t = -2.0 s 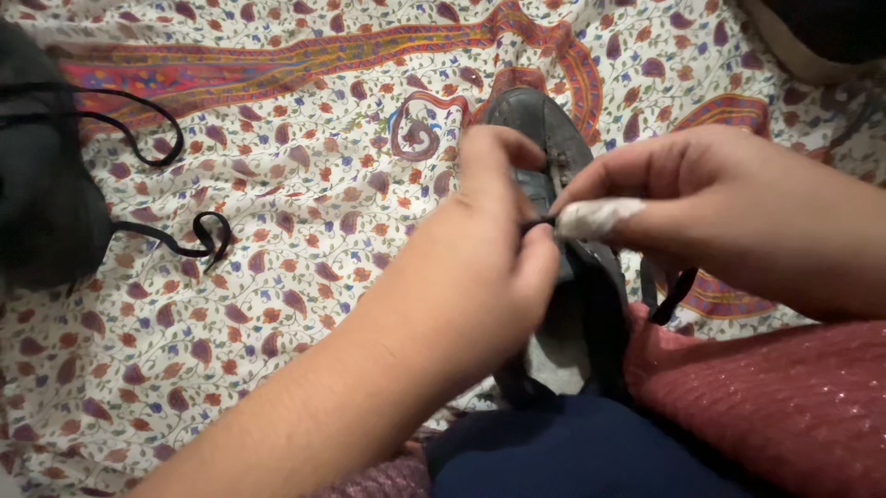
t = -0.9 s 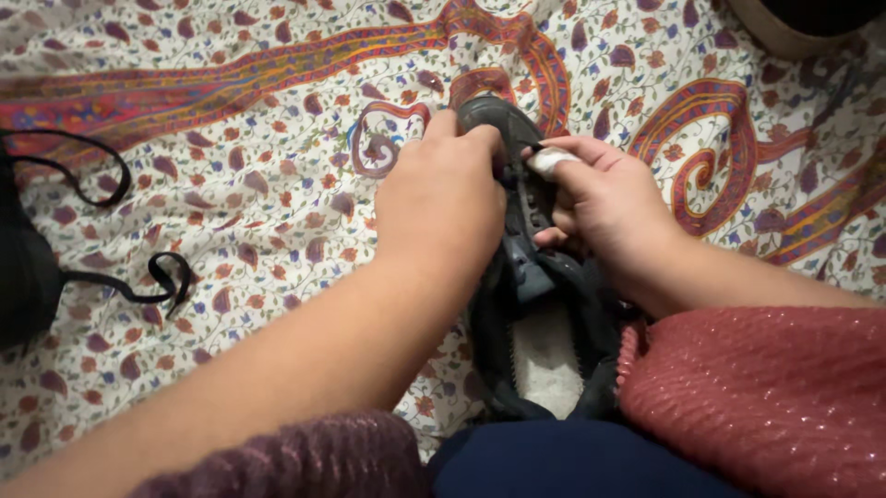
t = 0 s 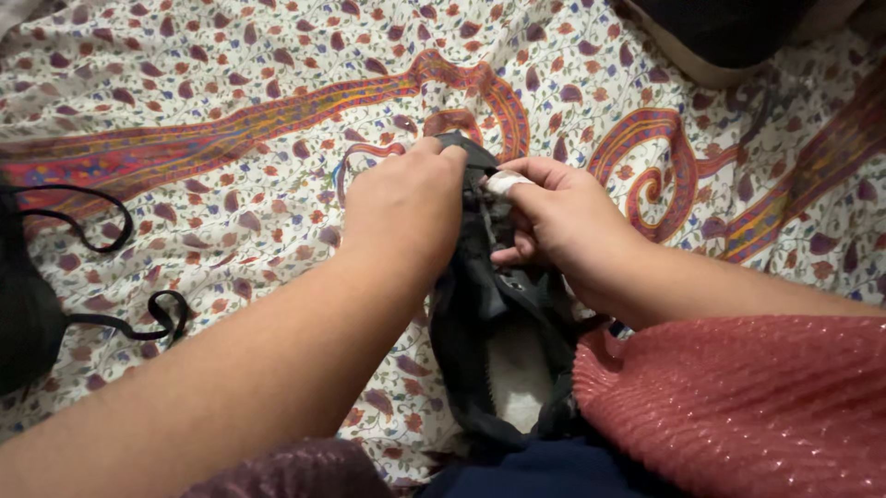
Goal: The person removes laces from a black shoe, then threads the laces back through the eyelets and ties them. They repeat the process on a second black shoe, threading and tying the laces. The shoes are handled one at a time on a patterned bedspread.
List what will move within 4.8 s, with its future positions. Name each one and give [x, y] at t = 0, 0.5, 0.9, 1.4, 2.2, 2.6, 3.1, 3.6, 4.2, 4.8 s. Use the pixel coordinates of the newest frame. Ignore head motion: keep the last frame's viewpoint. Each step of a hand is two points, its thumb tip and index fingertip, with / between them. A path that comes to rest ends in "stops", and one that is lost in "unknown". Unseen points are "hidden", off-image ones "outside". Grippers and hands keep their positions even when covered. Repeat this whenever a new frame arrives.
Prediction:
black shoelace: [487, 177] [471, 183] [469, 188] [470, 192] [460, 199] [458, 193] [458, 191] [457, 186] [447, 196] [448, 207]
left hand: [442, 185]/[448, 175] [453, 201]/[441, 191] [456, 199]/[444, 194] [454, 198]/[445, 194] [455, 215]/[448, 196] [437, 197]/[442, 190] [448, 201]/[444, 186] [447, 190]/[431, 181] [443, 225]/[422, 195] [424, 229]/[434, 209]
right hand: [501, 184]/[487, 187] [495, 177]/[488, 173] [487, 196]/[493, 178] [488, 195]/[485, 174] [479, 202]/[466, 188] [482, 189]/[472, 178] [476, 199]/[471, 183] [473, 200]/[469, 176] [469, 195]/[468, 179] [477, 203]/[463, 189]

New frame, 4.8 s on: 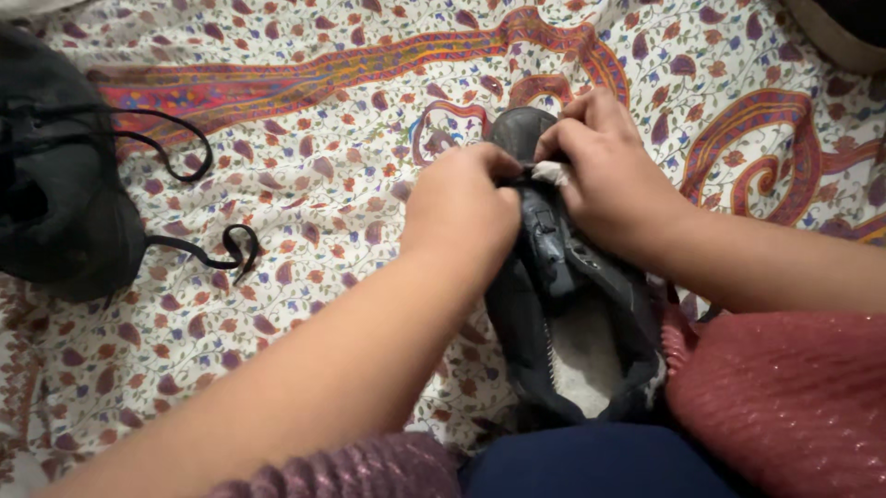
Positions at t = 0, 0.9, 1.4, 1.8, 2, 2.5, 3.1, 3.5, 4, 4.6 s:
black leather shoe: [562, 263] [580, 260] [561, 260] [562, 262] [560, 260] [560, 259] [544, 259] [546, 265] [551, 279] [555, 308]
black shoelace: [526, 172] [539, 157] [533, 153] [461, 157] [448, 171] [518, 162] stops
left hand: [499, 191]/[511, 172] [505, 150]/[512, 135] [496, 134]/[493, 164] [292, 142]/[319, 165] [316, 214]/[333, 232] [481, 180]/[468, 165] [476, 192]/[478, 186] [493, 229]/[476, 231] [530, 302]/[475, 266] [526, 315]/[491, 310]
right hand: [557, 171]/[545, 154] [565, 173]/[565, 142] [558, 176]/[568, 141] [575, 173]/[582, 155] [566, 177]/[572, 156] [569, 174]/[582, 156] [573, 196]/[574, 176] [572, 218]/[571, 199] [594, 279]/[608, 266] [593, 333]/[614, 309]

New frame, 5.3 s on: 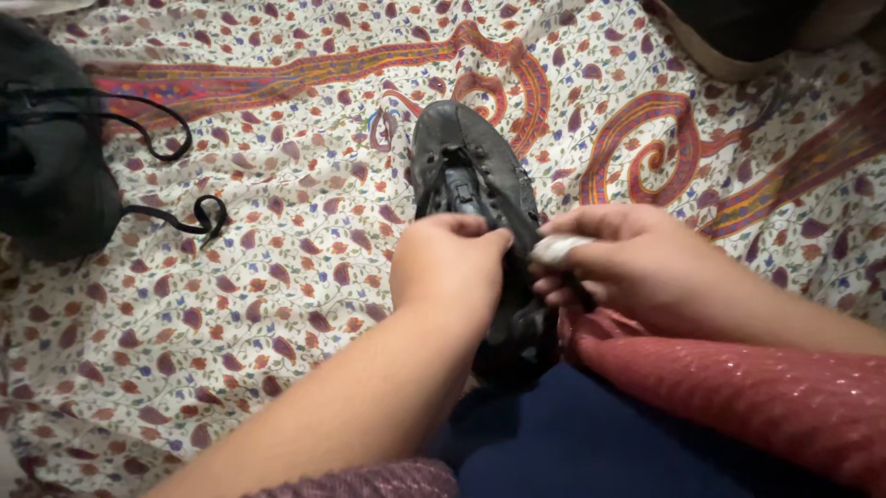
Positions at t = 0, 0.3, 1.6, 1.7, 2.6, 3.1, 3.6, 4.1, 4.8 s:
black leather shoe: [491, 228] [485, 233] [472, 202] [464, 194] [508, 187] [508, 187] [502, 223] [506, 218] [499, 225]
black shoelace: [509, 214] [545, 191] [535, 164] [511, 162] [526, 182] [529, 191] [493, 177] stops
left hand: [505, 235]/[482, 230] [490, 244]/[489, 236] [527, 213]/[536, 208] [534, 210]/[532, 194] [591, 200]/[584, 202] [536, 212]/[531, 210] [503, 220]/[482, 213] [502, 217]/[503, 215] [507, 215]/[509, 216]
right hand: [561, 242]/[545, 248] [604, 205]/[617, 232] [613, 171]/[582, 109] [573, 196]/[529, 151] [596, 203]/[570, 202] [601, 199]/[586, 208] [532, 199]/[522, 192] [540, 202]/[523, 189] [534, 209]/[527, 204]

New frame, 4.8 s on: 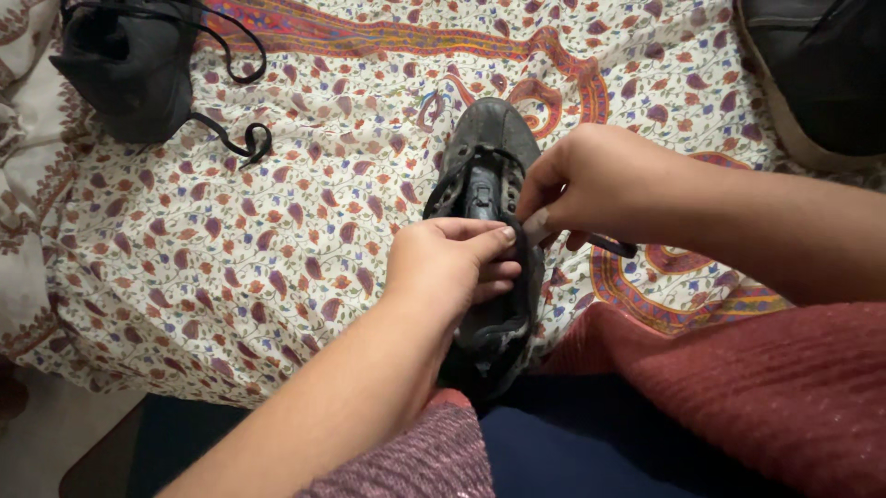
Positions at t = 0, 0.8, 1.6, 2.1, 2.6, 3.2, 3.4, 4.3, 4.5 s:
black leather shoe: [487, 235] [491, 231] [498, 223] [498, 223] [498, 223] [503, 221] [505, 230] [497, 231] [498, 228]
black shoelace: [521, 187] [524, 190] [538, 213] [554, 227] [554, 211] [542, 197] [536, 192] [537, 202] [539, 201]
left hand: [508, 229]/[512, 230] [509, 231]/[513, 242] [510, 243]/[497, 203] [538, 237]/[535, 223] [534, 178]/[520, 194] [517, 221]/[485, 212] [503, 225]/[503, 216] [519, 237]/[522, 245] [512, 239]/[513, 255]
right hand: [533, 232]/[530, 225] [524, 235]/[520, 232] [554, 215]/[535, 216] [566, 226]/[550, 222] [553, 224]/[534, 207] [548, 216]/[537, 212] [544, 228]/[533, 224] [541, 243]/[535, 237] [543, 241]/[533, 238]

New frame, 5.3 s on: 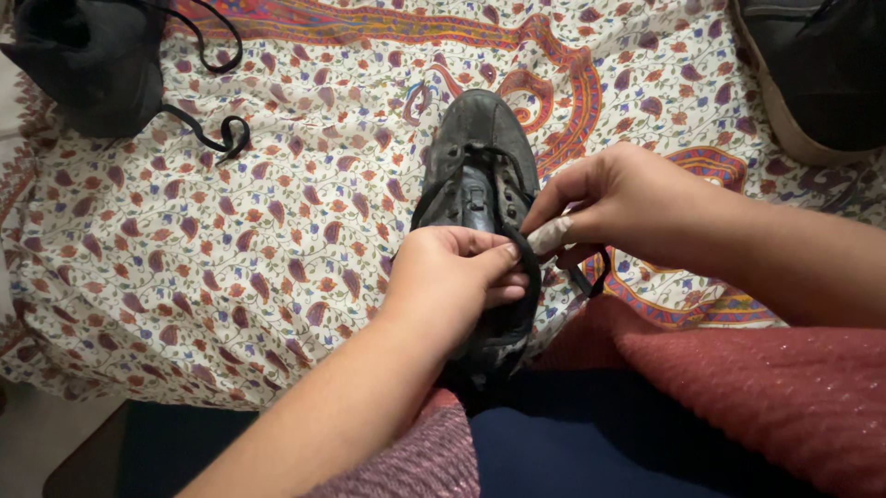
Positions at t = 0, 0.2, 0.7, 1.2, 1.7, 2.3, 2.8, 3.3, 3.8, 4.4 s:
black leather shoe: [482, 232] [481, 234] [477, 229] [460, 233] stops
black shoelace: [527, 201] [526, 203] [524, 197] [501, 201] [506, 200] [509, 200] stops
left hand: [515, 245]/[522, 252] [513, 255]/[520, 267] [516, 243]/[517, 258] [513, 249]/[499, 240] [514, 254]/[505, 240] [525, 250]/[512, 243] [519, 255]/[512, 247] [502, 236]/[510, 238] [496, 235]/[489, 243] [510, 237]/[518, 246]
right hand: [537, 242]/[528, 238] [537, 252]/[531, 239] [532, 237]/[525, 242] [526, 237]/[515, 224] [523, 237]/[511, 235] [522, 224]/[531, 239] [514, 220]/[526, 234] [521, 221]/[537, 193] [534, 228]/[528, 200] [530, 227]/[522, 205]

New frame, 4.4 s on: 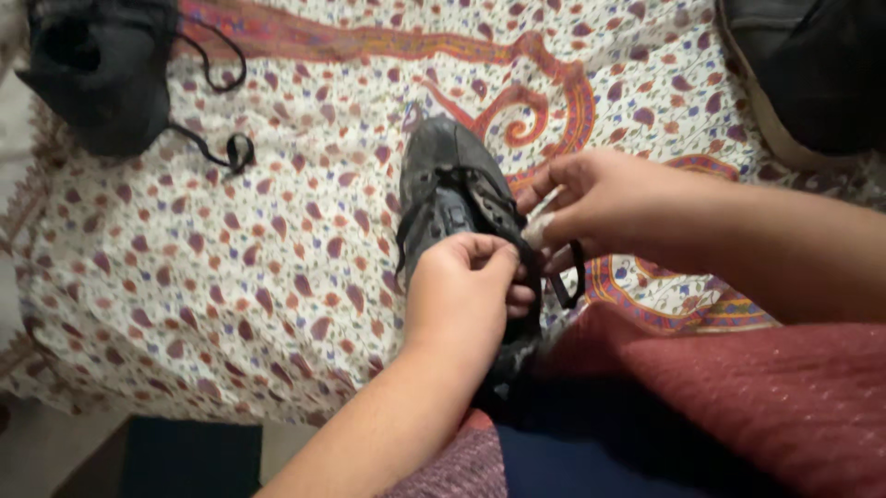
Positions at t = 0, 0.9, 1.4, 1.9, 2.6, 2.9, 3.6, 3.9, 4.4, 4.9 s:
black leather shoe: [468, 242] [478, 245] [472, 253] [520, 118] [511, 134] [514, 186] [510, 209] [521, 194] [493, 211] [488, 203]
black shoelace: [515, 210] [557, 116] [557, 116] [557, 116] [557, 116] [557, 116] [557, 116] [557, 116] [552, 167] [544, 143]
left hand: [511, 248]/[518, 257] [467, 257]/[448, 244] [442, 290]/[410, 289] [454, 151]/[452, 153] [440, 158]/[439, 157] [444, 201]/[453, 191] [436, 213]/[441, 198] [453, 193]/[453, 179] [455, 167]/[438, 147] [405, 186]/[406, 219]
right hand: [530, 239]/[522, 217] [522, 299]/[484, 229] [517, 266]/[539, 263] [620, 131]/[624, 144] [602, 151]/[606, 157] [597, 206]/[597, 214] [592, 224]/[590, 235] [584, 214]/[596, 228] [531, 241]/[592, 205] [597, 240]/[616, 242]

